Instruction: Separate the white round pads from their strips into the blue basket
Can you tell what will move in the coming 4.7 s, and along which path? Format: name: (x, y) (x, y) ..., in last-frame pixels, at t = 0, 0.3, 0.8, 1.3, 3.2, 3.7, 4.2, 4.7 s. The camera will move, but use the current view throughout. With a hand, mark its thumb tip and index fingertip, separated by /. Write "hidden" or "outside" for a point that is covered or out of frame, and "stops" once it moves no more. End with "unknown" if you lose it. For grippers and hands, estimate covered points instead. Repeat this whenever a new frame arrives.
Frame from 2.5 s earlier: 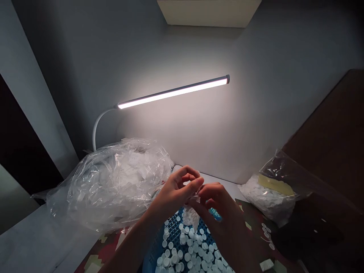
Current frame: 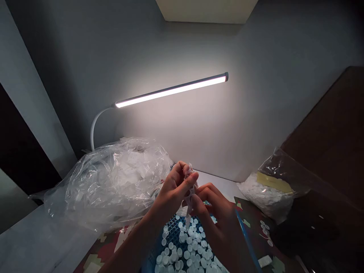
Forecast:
white perforated strip of round pads: (189, 199) (189, 196) (188, 197) (185, 204) (180, 198) (173, 189) (180, 197) (181, 196)
left hand: (198, 174)/(187, 178) (195, 172)/(186, 175) (197, 178)/(189, 180) (199, 180)/(194, 183) (190, 168)/(188, 180) (180, 163)/(175, 172) (190, 168)/(186, 177) (188, 168)/(184, 175)
right hand: (195, 198)/(192, 210) (198, 202)/(199, 220) (209, 189)/(209, 210) (203, 190)/(199, 208) (191, 200)/(183, 194) (182, 222)/(175, 222) (186, 204)/(179, 198) (187, 201)/(181, 204)

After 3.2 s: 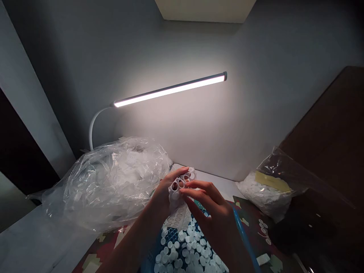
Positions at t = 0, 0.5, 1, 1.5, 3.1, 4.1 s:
white perforated strip of round pads: (179, 197) (172, 188) (179, 197) (180, 195) (176, 204) (175, 207)
left hand: (189, 168)/(187, 179) (179, 162)/(174, 171) (189, 167)/(185, 177) (186, 167)/(183, 175) (192, 170)/(188, 180) (191, 171)/(187, 178)
right hand: (190, 199)/(182, 193) (181, 221)/(174, 222) (185, 203)/(177, 197) (186, 201)/(180, 203) (195, 198)/(188, 193) (195, 195)/(191, 191)

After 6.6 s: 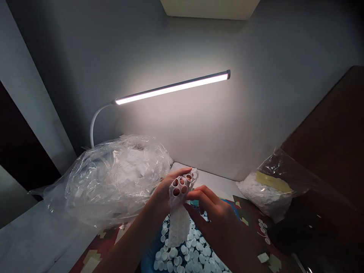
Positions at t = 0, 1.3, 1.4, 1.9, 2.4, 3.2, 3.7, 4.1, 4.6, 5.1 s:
white perforated strip of round pads: (180, 205) (180, 196) (181, 201) (182, 195) (174, 191) (174, 204) (166, 185) (184, 204) (201, 208) (192, 207)
right hand: (189, 204)/(187, 203) (186, 204)/(183, 202) (185, 202)/(184, 203) (192, 213)/(193, 227) (193, 204)/(190, 203) (198, 199)/(193, 205) (188, 212)/(187, 194) (195, 204)/(191, 195) (205, 193)/(205, 186) (204, 195)/(204, 195)

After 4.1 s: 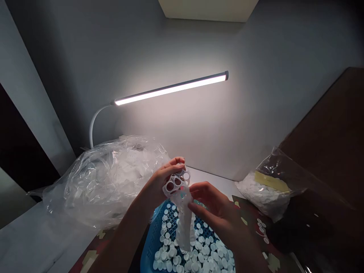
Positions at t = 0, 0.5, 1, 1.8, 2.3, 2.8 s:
white perforated strip of round pads: (181, 203) (198, 208) (190, 206) (185, 201) (185, 197) (184, 193)
left hand: (184, 166)/(185, 164) (197, 178)/(193, 191) (193, 173)/(188, 188) (193, 171)/(191, 184) unknown
right hand: (192, 204)/(189, 195) (202, 192)/(202, 186) (202, 194)/(201, 195) (205, 196)/(194, 193) (196, 195)/(198, 192) (194, 201)/(192, 206)

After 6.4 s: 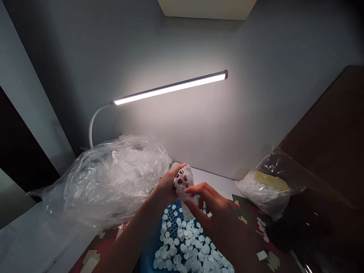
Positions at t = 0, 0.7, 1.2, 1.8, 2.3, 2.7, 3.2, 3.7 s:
white perforated strip of round pads: (184, 188) (186, 191) (182, 202) (183, 203) (192, 206) (194, 209) (194, 206) (186, 201)
left hand: (190, 164)/(185, 177) (187, 166)/(182, 177) (195, 176)/(186, 183) (200, 190)/(191, 186) (200, 183)/(202, 188) (203, 181)/(199, 197) (202, 176)/(197, 192) (193, 169)/(187, 181)
right hand: (189, 201)/(187, 197) (193, 223)/(194, 230) (198, 196)/(199, 199) (200, 189)/(198, 196) (215, 183)/(211, 188) (211, 183)/(211, 186) (205, 185)/(205, 204) (198, 200)/(204, 216)

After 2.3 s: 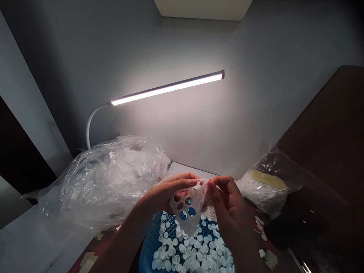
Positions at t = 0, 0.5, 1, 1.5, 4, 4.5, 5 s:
white perforated strip of round pads: (189, 206) (191, 209) (192, 206) (184, 201) (172, 181) (183, 187) (169, 176)
left hand: (198, 182)/(200, 188) (200, 181)/(197, 197) (199, 176)/(194, 192) (191, 169)/(185, 181) (181, 161)/(174, 170) (189, 164)/(186, 177) (173, 155)/(168, 166)
right hand: (212, 183)/(209, 188) (208, 183)/(208, 185) (203, 185)/(202, 204) (196, 200)/(201, 216) (188, 220)/(187, 223) (188, 201)/(186, 200) (182, 228)/(180, 233)

